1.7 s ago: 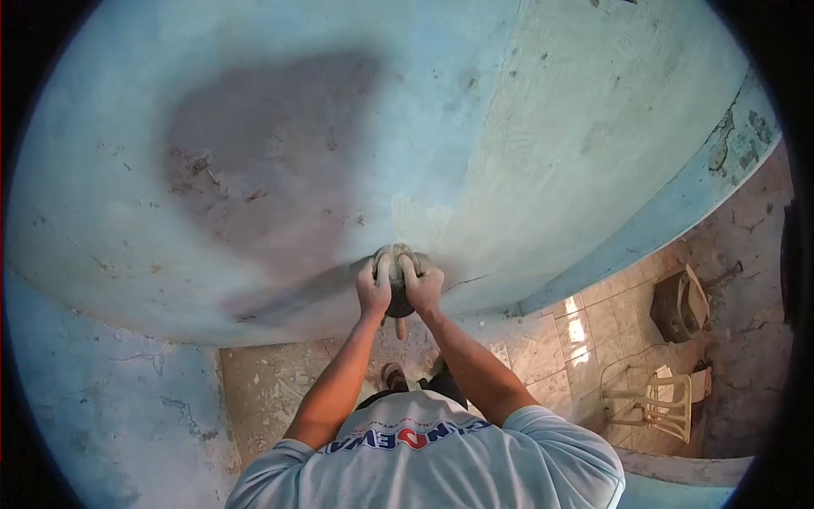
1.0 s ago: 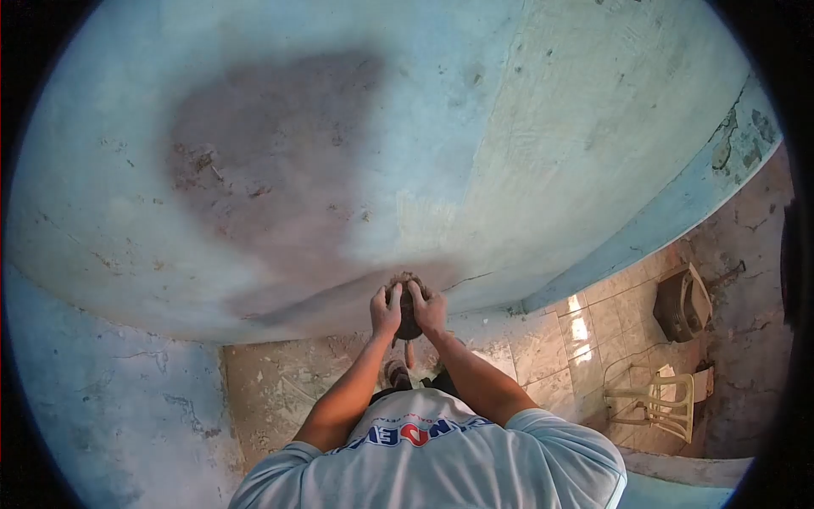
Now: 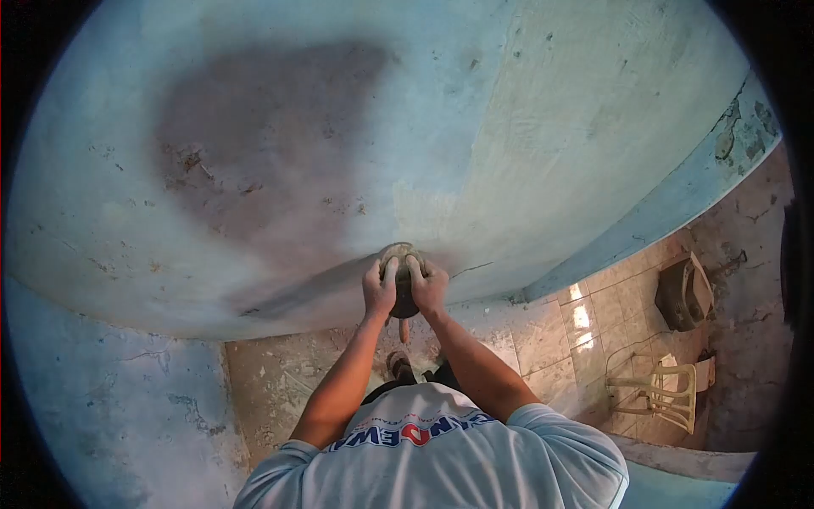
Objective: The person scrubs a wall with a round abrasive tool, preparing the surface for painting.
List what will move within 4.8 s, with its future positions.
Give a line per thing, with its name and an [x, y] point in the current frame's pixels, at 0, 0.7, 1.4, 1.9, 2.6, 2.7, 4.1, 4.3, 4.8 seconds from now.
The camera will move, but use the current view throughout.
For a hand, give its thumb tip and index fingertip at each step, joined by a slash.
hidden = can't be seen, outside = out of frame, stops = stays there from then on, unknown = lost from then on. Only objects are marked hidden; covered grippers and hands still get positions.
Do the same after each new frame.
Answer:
round gray abrasive scrubbing tool: [403, 279] [403, 256] [411, 287] [403, 265] [403, 293] [403, 296] [398, 296] [390, 279] [386, 268]
left hand: [391, 260]/[391, 260] [395, 238]/[395, 241] [398, 257]/[398, 257] [392, 244]/[393, 245] [392, 265]/[392, 268] [392, 270]/[391, 274] [387, 288]/[390, 288] [379, 268]/[380, 265] [377, 261]/[378, 259]
right hand: [411, 259]/[414, 265] [413, 237]/[415, 245] [419, 259]/[420, 264] [410, 241]/[413, 246] [410, 265]/[414, 269] [411, 271]/[414, 277] [402, 288]/[404, 293] [395, 265]/[399, 267] [394, 257]/[395, 262]

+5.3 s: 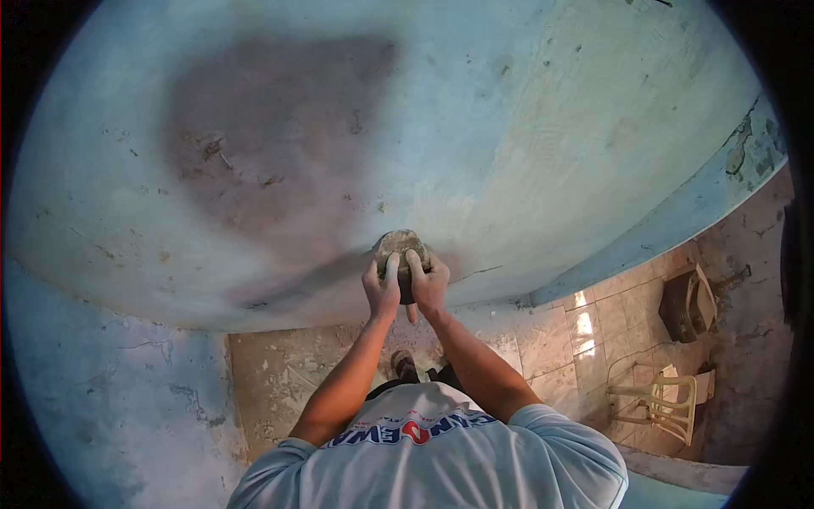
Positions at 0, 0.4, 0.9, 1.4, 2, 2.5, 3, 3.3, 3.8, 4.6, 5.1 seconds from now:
round gray abrasive scrubbing tool: [403, 263] [403, 263] [405, 271] [408, 290] [406, 270] [402, 256] [405, 263] [408, 263] [409, 261] [402, 246] [401, 272]
left hand: [393, 255]/[396, 255] [393, 255]/[396, 254] [395, 263]/[397, 262] [399, 277]/[397, 273] [397, 261]/[397, 259] [391, 250]/[391, 244] [396, 255]/[396, 255] [399, 253]/[398, 251] [397, 248]/[399, 250] [389, 237]/[392, 238] [390, 260]/[388, 256]
right hand: [412, 252]/[411, 256] [412, 249]/[411, 253] [413, 259]/[414, 265] [414, 274]/[419, 278] [414, 259]/[414, 263] [411, 244]/[410, 246] [417, 250]/[414, 256] [418, 250]/[415, 255] [419, 249]/[416, 255] [414, 237]/[412, 238] [412, 258]/[412, 263]

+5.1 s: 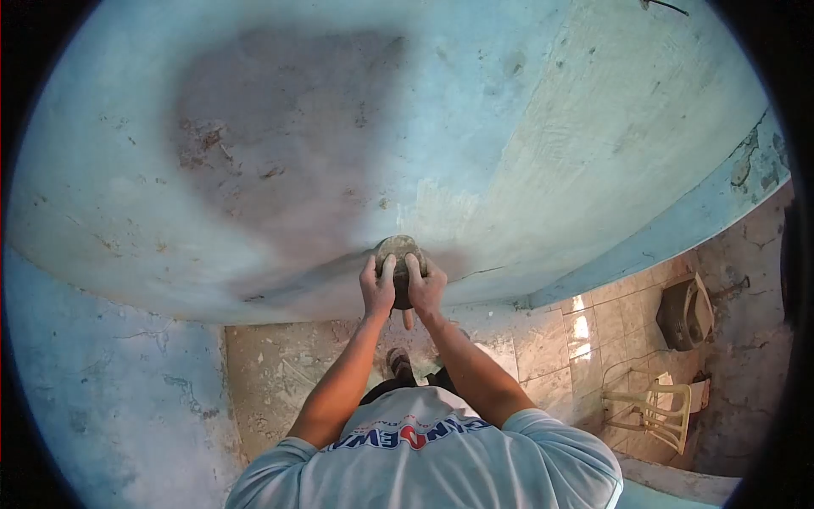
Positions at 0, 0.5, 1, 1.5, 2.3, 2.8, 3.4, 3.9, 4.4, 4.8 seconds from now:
round gray abrasive scrubbing tool: [401, 270] [400, 277] [403, 291] [402, 275] [403, 286] [406, 273] [404, 235] [406, 252] [410, 266] [413, 250]
left hand: [390, 258]/[388, 253] [390, 261]/[390, 261] [391, 270]/[391, 271] [392, 261]/[390, 257] [392, 262]/[393, 256] [395, 259]/[395, 257] [393, 225]/[395, 228] [395, 237]/[394, 238] [399, 253]/[399, 253] [402, 235]/[402, 235]
right hand: [412, 256]/[412, 261] [411, 264]/[412, 270] [412, 268]/[416, 279] [413, 257]/[414, 260] [414, 262]/[414, 264] [420, 259]/[419, 268] [418, 225]/[416, 231] [418, 239]/[419, 250] [422, 252]/[422, 259] [426, 235]/[425, 242]

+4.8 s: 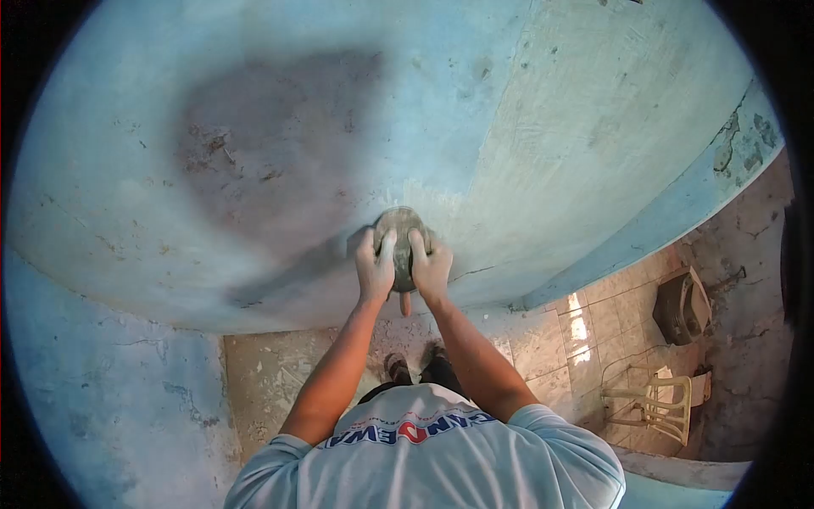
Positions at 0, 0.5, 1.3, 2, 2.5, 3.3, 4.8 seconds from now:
round gray abrasive scrubbing tool: [402, 247] [407, 270] [406, 260] [407, 298] [407, 284] [406, 228] [411, 276]
left hand: [391, 233]/[392, 234] [397, 258]/[396, 257] [395, 244]/[396, 248] [400, 280]/[399, 271] [401, 269]/[403, 266] [395, 220]/[399, 216] [405, 266]/[406, 260]
right hand: [414, 232]/[414, 240] [418, 258]/[418, 264] [416, 248]/[416, 257] [418, 274]/[413, 279] [418, 275]/[417, 276] [418, 222]/[418, 216] [421, 263]/[421, 264]

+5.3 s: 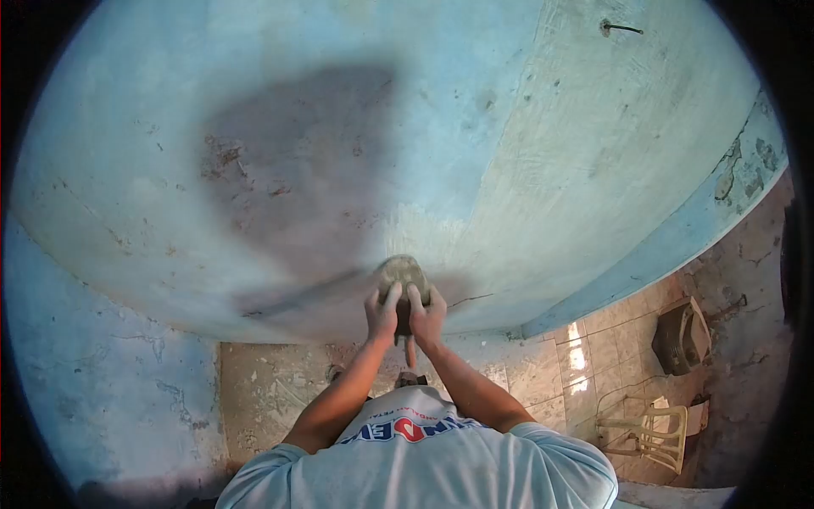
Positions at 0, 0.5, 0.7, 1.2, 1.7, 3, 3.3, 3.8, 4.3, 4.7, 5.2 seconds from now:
round gray abrasive scrubbing tool: [403, 293] [395, 270] [391, 260] [391, 275] [391, 292] [396, 290] [395, 262] [395, 259] [407, 278] [408, 270] [409, 287]
left hand: [395, 282]/[398, 278] [385, 259]/[388, 255] [381, 252]/[385, 248] [383, 273]/[387, 270] [385, 278]/[388, 275] [390, 284]/[394, 278] [387, 253]/[392, 248] [388, 253]/[392, 247] [398, 272]/[402, 267] [400, 258]/[403, 252] [400, 279]/[402, 275]
right hand: [414, 286]/[416, 278] [407, 264]/[408, 258] [403, 255]/[403, 252] [403, 271]/[404, 271] [403, 277]/[402, 278] [408, 283]/[408, 285] [406, 257]/[409, 251] [407, 257]/[412, 248] [419, 272]/[420, 269] [420, 259]/[421, 255] [421, 282]/[421, 278]

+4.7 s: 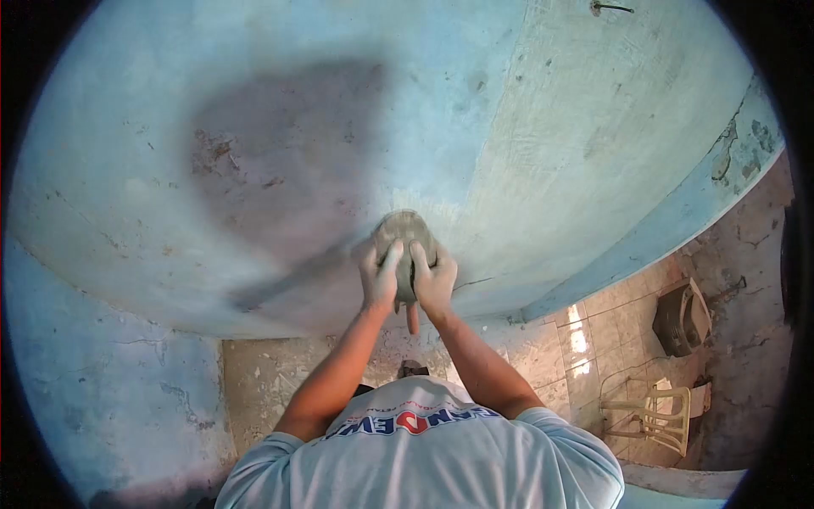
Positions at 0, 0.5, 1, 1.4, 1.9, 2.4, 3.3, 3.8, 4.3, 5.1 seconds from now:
round gray abrasive scrubbing tool: [406, 256] [408, 273] [403, 276] [402, 272] [402, 273] [398, 254] [389, 241] [384, 230] [381, 227] [397, 314]
left hand: [397, 244]/[400, 238] [398, 266]/[400, 261] [395, 266]/[396, 256] [392, 258]/[393, 253] [393, 261]/[394, 252] [387, 242]/[390, 236] [379, 228]/[383, 225] [374, 216]/[380, 214] [370, 214]/[376, 208] [391, 300]/[390, 305]
right hand: [417, 244]/[418, 240] [419, 268]/[419, 264] [415, 264]/[412, 259] [413, 260]/[411, 255] [414, 261]/[411, 260] [408, 241]/[407, 237] [402, 228]/[405, 219] [396, 223]/[399, 214] [396, 216]/[395, 215] [404, 307]/[400, 316]

